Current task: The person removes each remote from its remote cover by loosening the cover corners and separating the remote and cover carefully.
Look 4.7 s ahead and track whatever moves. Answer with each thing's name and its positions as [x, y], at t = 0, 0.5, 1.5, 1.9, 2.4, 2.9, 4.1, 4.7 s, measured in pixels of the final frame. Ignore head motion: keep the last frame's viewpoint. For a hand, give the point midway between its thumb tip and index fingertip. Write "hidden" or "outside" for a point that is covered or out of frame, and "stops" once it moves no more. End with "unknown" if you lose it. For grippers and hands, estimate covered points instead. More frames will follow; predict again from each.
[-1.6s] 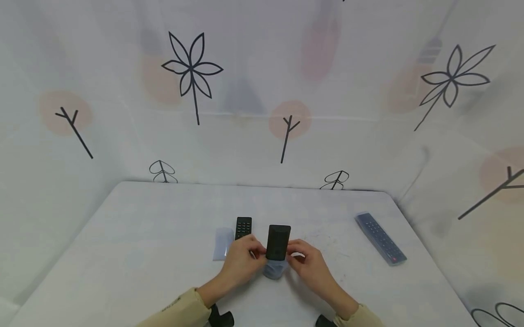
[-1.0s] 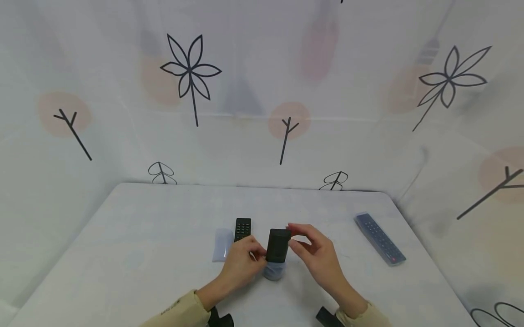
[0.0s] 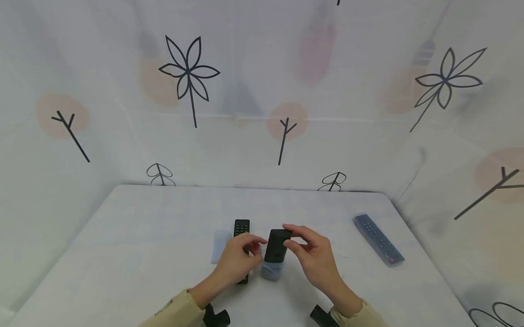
black remote control with white label: [276, 252] [274, 251] [275, 237] [273, 230] [275, 230] [276, 235] [280, 236] [282, 236]
translucent blue remote cover: [272, 271] [269, 267] [255, 238] [250, 230] stops
left hand: [270, 250] [272, 240] [259, 232] [253, 227] [254, 225] [258, 228] [253, 227] [250, 225]
right hand: [291, 236] [290, 237] [299, 228] [300, 225] [304, 227] [301, 234] [310, 236] [313, 236]

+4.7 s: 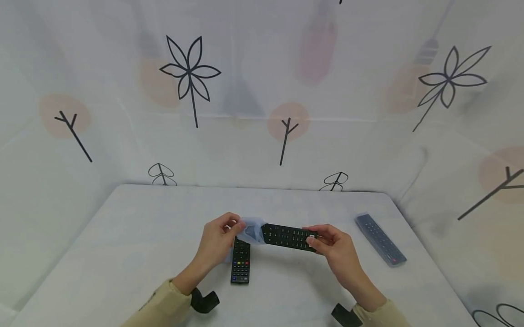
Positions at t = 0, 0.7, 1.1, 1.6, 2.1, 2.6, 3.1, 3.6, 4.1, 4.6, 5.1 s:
black remote control with white label: [283, 236] [284, 237] [284, 237] [285, 237] [287, 237] [289, 237] [290, 237] [291, 238] [293, 238] [293, 239] [298, 238]
translucent blue remote cover: [251, 231] [250, 230] [248, 230] [248, 230] [247, 230] [246, 229] [245, 228] [243, 228] stops
left hand: [251, 225] [247, 225] [245, 224] [244, 223] [243, 223] [241, 222] [239, 221] [237, 220] [236, 219] stops
right hand: [314, 236] [316, 236] [316, 237] [319, 237] [321, 238] [323, 237] [324, 238] [324, 238] [325, 238] [327, 239] [331, 238]

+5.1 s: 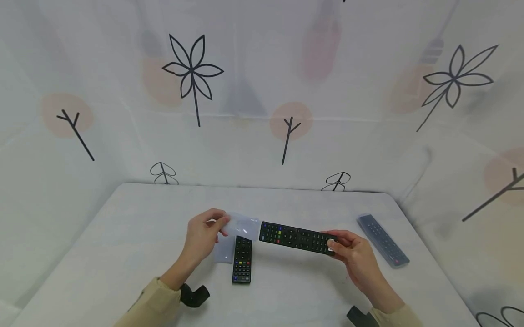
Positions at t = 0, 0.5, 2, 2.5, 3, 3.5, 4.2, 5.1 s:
black remote control with white label: [300, 238] [305, 240] [305, 266] [304, 269] [309, 269] [304, 266] [292, 261] [287, 258]
translucent blue remote cover: [242, 226] [232, 220] [265, 238] [270, 251] [265, 254] [264, 247] stops
left hand: [234, 219] [229, 215] [264, 234] [271, 241] [273, 240] [273, 236] [273, 234] [272, 231]
right hand: [333, 239] [338, 237] [331, 237] [327, 237] [324, 235] [316, 233] [306, 232] [299, 229]

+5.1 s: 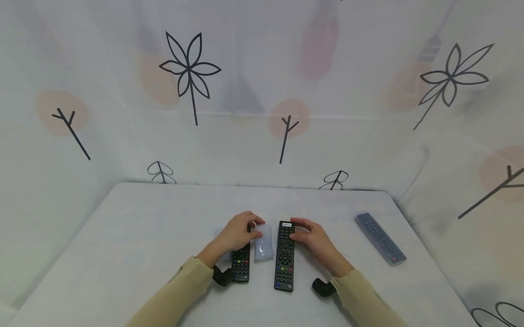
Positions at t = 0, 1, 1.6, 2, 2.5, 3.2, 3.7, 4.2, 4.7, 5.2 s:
remote control in translucent blue cover: [380, 238] [380, 238] [380, 238] [380, 238] [380, 238] [379, 238] [375, 237] [370, 234] [357, 233] [341, 236]
right hand: [298, 228] [298, 229] [317, 225] [341, 222] [381, 226] [394, 235] [390, 235] [386, 231] [370, 231] [354, 233]

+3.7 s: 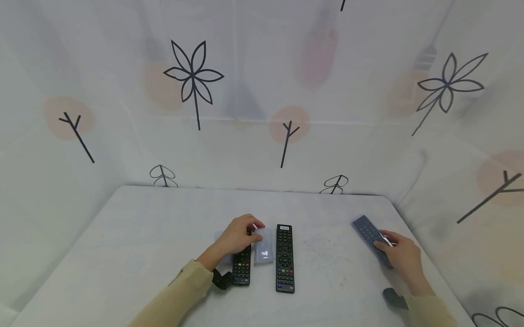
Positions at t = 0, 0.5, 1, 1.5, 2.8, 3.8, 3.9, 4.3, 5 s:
remote control in translucent blue cover: [375, 241] [370, 237] [357, 236] [341, 239] [292, 246] [280, 258] [279, 260] [274, 261] [270, 255]
left hand: [270, 234] [271, 233] [270, 233] [271, 233] [281, 223] [279, 229] [279, 230] [277, 233] [276, 229]
right hand: [389, 239] [385, 235] [370, 234] [353, 236] [303, 242] [287, 254] [286, 255] [282, 258] [277, 257]

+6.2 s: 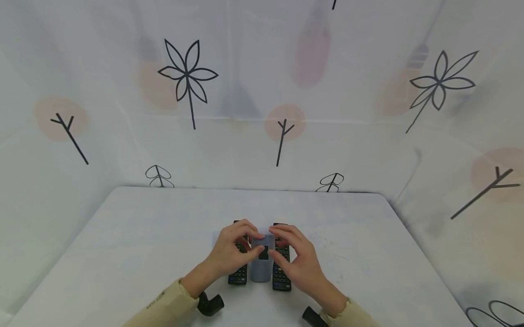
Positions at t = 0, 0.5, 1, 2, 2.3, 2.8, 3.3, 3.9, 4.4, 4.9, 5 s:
right hand: [276, 243] [272, 242] [276, 242] [281, 237] [281, 235] [280, 234] [280, 232] [279, 234] [275, 241] stops

